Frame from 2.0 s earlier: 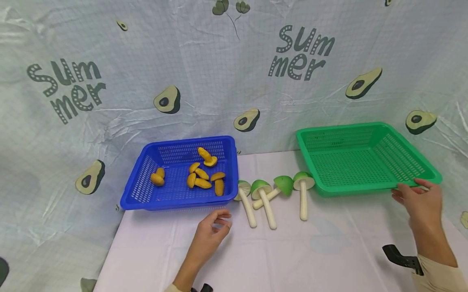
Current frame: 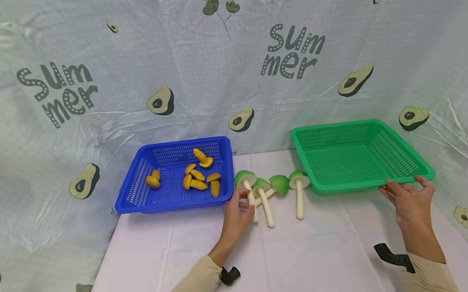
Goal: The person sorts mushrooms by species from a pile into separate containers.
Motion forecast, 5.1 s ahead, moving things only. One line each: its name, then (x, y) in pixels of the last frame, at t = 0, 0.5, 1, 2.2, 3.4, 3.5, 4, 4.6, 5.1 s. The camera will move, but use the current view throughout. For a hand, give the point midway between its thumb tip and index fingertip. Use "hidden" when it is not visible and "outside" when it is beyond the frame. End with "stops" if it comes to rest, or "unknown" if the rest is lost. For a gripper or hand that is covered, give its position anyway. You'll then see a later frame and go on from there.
green-capped mushroom with long white stem: (249, 192) (260, 193) (270, 192) (288, 165) (302, 149) (302, 149) (304, 144) (307, 142) (332, 165)
left hand: (249, 200) (256, 198) (268, 197) (288, 169) (300, 151) (301, 151) (303, 149) (305, 149) (288, 151)

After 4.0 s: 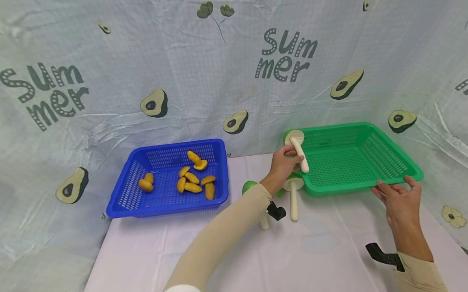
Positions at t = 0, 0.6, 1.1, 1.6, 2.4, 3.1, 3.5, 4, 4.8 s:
green-capped mushroom with long white stem: (298, 148) (301, 145) (327, 169) stops
left hand: (297, 151) (299, 151) (282, 153) (267, 162) (258, 179) (251, 198) (253, 200) (253, 200) (255, 195)

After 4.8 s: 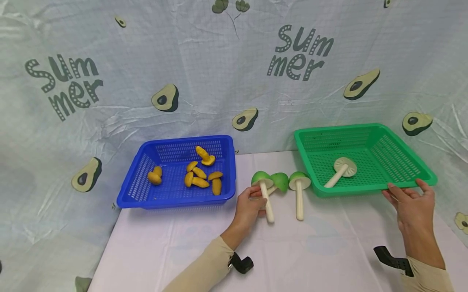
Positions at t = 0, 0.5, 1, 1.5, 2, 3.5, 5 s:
green-capped mushroom with long white stem: (265, 194) (267, 185) (277, 175) (281, 167) (292, 161) (310, 154) (322, 166)
left hand: (261, 194) (264, 186) (274, 177) (278, 167) (288, 161) (308, 152) (296, 156)

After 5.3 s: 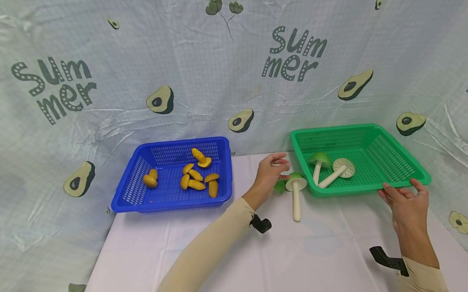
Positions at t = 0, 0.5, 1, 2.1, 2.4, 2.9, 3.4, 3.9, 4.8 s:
green-capped mushroom with long white stem: (277, 188) (277, 188) (277, 188) (269, 195) (267, 194) (264, 187) (263, 177) (266, 170) (280, 160)
left hand: (286, 159) (269, 166) (259, 180) (265, 198) (264, 198) (263, 190) (262, 180) (265, 173) (280, 163)

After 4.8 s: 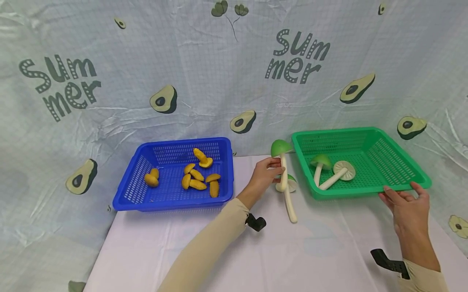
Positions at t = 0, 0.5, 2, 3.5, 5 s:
green-capped mushroom with long white stem: (283, 161) (293, 158) (304, 151) (316, 166) (316, 166)
left hand: (281, 165) (291, 161) (303, 154) (294, 158) (275, 185)

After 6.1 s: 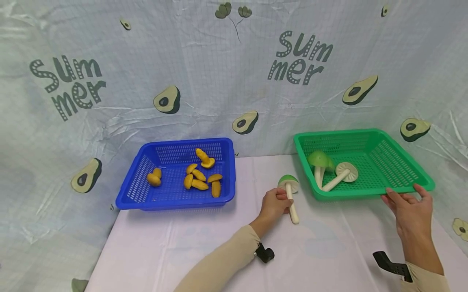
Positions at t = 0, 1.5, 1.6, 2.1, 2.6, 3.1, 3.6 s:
green-capped mushroom with long white stem: (290, 196) (289, 174) (290, 172) (298, 165) (304, 160) (310, 158) (317, 158)
left hand: (287, 197) (287, 174) (288, 172) (295, 164) (302, 160) (309, 158) (314, 159)

